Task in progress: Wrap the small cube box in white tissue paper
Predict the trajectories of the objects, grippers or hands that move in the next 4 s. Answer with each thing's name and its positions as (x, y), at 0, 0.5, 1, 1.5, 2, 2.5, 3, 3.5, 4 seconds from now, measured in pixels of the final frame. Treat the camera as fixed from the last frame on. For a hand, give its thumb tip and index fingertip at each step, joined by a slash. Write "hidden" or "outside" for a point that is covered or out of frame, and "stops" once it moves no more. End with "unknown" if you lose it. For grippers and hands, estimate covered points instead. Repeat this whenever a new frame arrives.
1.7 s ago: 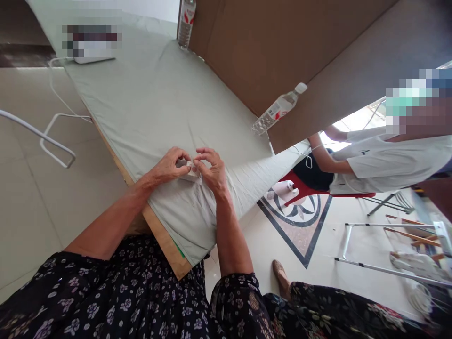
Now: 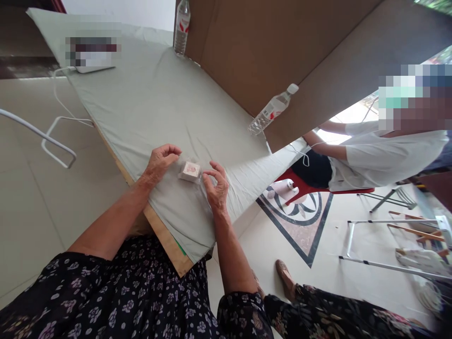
white tissue paper: (189, 170) (189, 170) (189, 170) (189, 167) (198, 160) (197, 159) (199, 158) (198, 162) (198, 162)
left hand: (178, 157)/(180, 154) (177, 155)/(178, 155) (179, 157)/(181, 157) (189, 172)/(191, 152) (192, 172)/(192, 143) (193, 166)/(195, 157) (193, 169)/(190, 157) (172, 150)/(169, 154) (192, 148)/(190, 143)
right hand: (204, 174)/(202, 174) (202, 172)/(201, 178) (194, 172)/(190, 172) (193, 167)/(189, 170) (206, 133)/(203, 137) (222, 134)/(222, 142) (212, 156)/(209, 159) (224, 152)/(222, 154) (219, 154)/(218, 157)

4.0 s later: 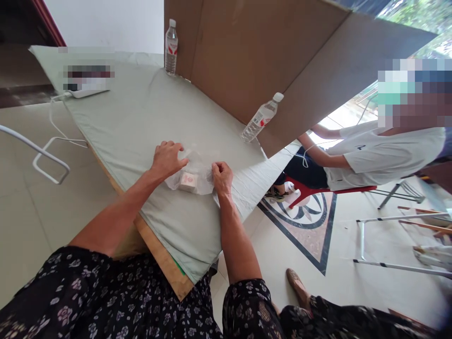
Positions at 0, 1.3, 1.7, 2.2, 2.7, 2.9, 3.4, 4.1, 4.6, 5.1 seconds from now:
small cube box with red logo: (189, 182) (189, 182) (227, 175) (233, 178) (233, 178) (233, 178) (198, 173) (186, 179) stops
white tissue paper: (193, 173) (187, 176) (187, 176) (187, 176) (187, 176) (187, 176) (187, 176) (187, 176) (187, 176) (188, 165)
left hand: (185, 160)/(183, 155) (177, 194)/(184, 175) (184, 199)/(184, 168) (183, 199)/(184, 171) (181, 188)/(180, 169) (179, 193)/(180, 171) (179, 193)/(179, 168) (178, 193)/(179, 167) (166, 214)/(174, 186) (185, 175)/(180, 176)
right hand: (213, 163)/(212, 167) (195, 192)/(194, 182) (220, 177)/(227, 166) (327, 173)/(315, 163) (186, 182)/(185, 171) (206, 173)/(205, 167) (196, 178)/(197, 163) (183, 185)/(183, 168) (191, 209)/(185, 206) (194, 173)/(197, 176)

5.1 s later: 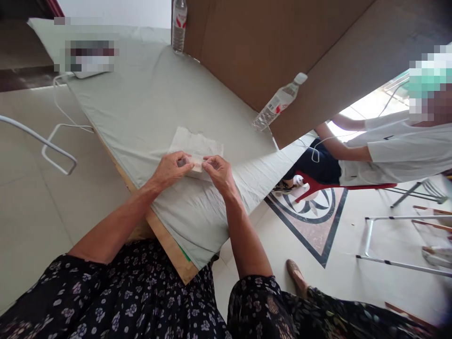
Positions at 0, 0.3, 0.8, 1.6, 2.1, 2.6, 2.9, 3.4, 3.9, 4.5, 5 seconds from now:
white tissue paper: (196, 154) (196, 155) (198, 159) (196, 157) (199, 154) (206, 156) (208, 162) (207, 159) (202, 156) stops
left hand: (193, 164)/(187, 166) (193, 166)/(188, 168) (194, 167)/(187, 169) (172, 164)/(170, 158) (179, 163)/(174, 166) unknown
right hand: (202, 163)/(205, 166) (201, 165)/(204, 168) (215, 168)/(209, 163) (190, 175)/(188, 170) (190, 174)/(188, 171) (194, 178)/(191, 175) (219, 176)/(225, 170) (208, 166)/(221, 153) (198, 169)/(201, 153) (208, 169)/(206, 156) (199, 155)/(203, 157)

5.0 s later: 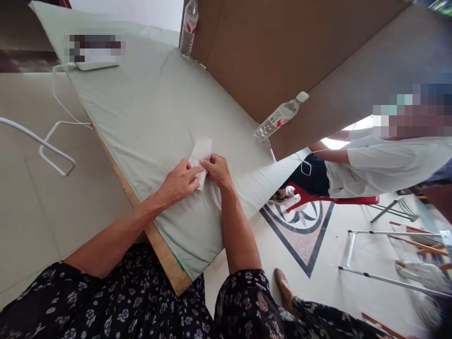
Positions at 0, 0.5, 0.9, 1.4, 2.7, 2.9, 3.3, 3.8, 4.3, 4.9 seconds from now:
white tissue paper: (200, 161) (201, 163) (198, 174) (196, 179) (196, 170) (196, 170) (197, 172) (198, 173) (199, 172) (200, 176)
left hand: (195, 179)/(202, 168) (195, 179)/(197, 162) (198, 177)/(197, 164) (197, 178)/(195, 171) (197, 178)/(193, 155) unknown
right hand: (199, 161)/(203, 163) (202, 161)/(201, 158) (200, 172)/(199, 173) (195, 190)/(195, 175) (197, 177)/(197, 174) (199, 177)/(197, 176) (201, 176)/(197, 177) (201, 175)/(196, 179) (201, 176)/(198, 174) (197, 184)/(198, 176)

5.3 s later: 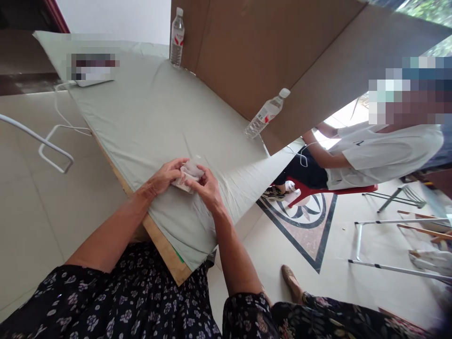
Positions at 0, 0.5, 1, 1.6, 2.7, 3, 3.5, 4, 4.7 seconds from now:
small cube box with red logo: (185, 183) (189, 180) (187, 178) (187, 176) (183, 178) (185, 175) (185, 176) (185, 175) (182, 174)
left hand: (185, 175)/(191, 162) (190, 177)/(189, 155) (188, 175)/(184, 152) (187, 173)/(183, 152) (180, 167)/(178, 151) (181, 166)/(179, 152) (181, 165)/(179, 153) (175, 170)/(173, 148) (183, 182)/(185, 156)
right hand: (184, 181)/(192, 166) (189, 176)/(198, 162) (190, 173)/(197, 160) (187, 161)/(187, 164) (186, 178)/(182, 172) (184, 179)/(188, 172) (187, 178)/(190, 168) (195, 179)/(205, 160) (189, 175)/(186, 174)

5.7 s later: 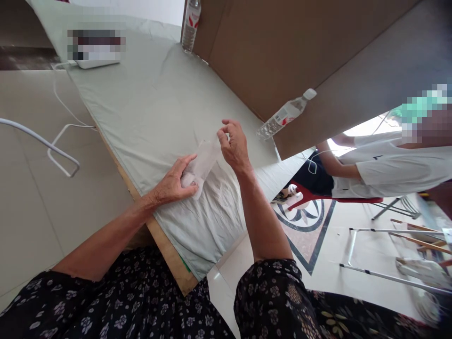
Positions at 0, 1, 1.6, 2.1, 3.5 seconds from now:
small cube box with red logo: (191, 184) (198, 172) (196, 173) (194, 173) (243, 176)
left hand: (195, 187)/(198, 155) (194, 174)/(195, 162) (210, 162)/(206, 161) (186, 144)/(186, 143) (189, 195)/(190, 166)
right hand: (218, 130)/(215, 134) (219, 162)/(218, 173) (218, 159)/(214, 155) (226, 157)/(223, 152) (237, 179)/(247, 169)

